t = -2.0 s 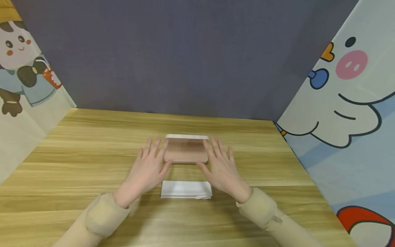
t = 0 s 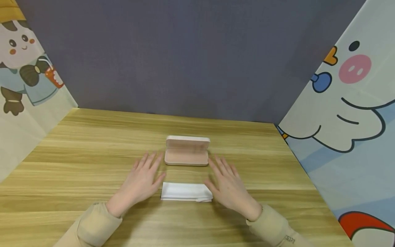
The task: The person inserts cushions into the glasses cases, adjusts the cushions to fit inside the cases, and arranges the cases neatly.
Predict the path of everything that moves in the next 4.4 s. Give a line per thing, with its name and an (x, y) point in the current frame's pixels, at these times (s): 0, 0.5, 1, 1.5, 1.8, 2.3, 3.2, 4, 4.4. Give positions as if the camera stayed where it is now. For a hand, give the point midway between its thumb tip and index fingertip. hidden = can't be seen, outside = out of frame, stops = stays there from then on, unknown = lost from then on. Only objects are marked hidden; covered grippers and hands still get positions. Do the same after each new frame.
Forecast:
left hand: (164, 164) (164, 170) (166, 173) (165, 179) (167, 180) (167, 185) (166, 189) (163, 189) (163, 185)

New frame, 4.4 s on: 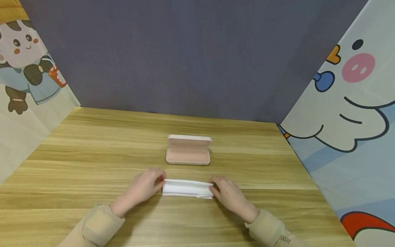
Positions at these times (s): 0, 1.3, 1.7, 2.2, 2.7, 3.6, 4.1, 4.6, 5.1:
folded white cloth: (188, 188) (189, 174) (190, 168) (191, 163) (191, 158) (191, 154) stops
left hand: (165, 184) (167, 172) (167, 165) (168, 159) (169, 153) (169, 149) stops
right hand: (210, 188) (212, 174) (213, 168) (214, 160) (214, 155) (213, 151) stops

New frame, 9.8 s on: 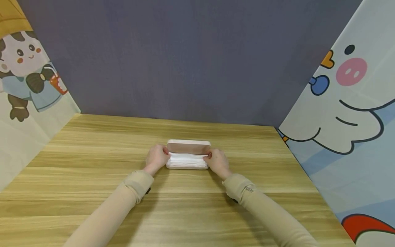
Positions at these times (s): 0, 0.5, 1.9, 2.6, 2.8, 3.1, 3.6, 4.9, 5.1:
left hand: (168, 156) (169, 156) (169, 156) (169, 152) (168, 150) (168, 147) (166, 145) (171, 147) (171, 148)
right hand: (207, 159) (207, 158) (207, 157) (207, 156) (207, 156) (207, 153) stops

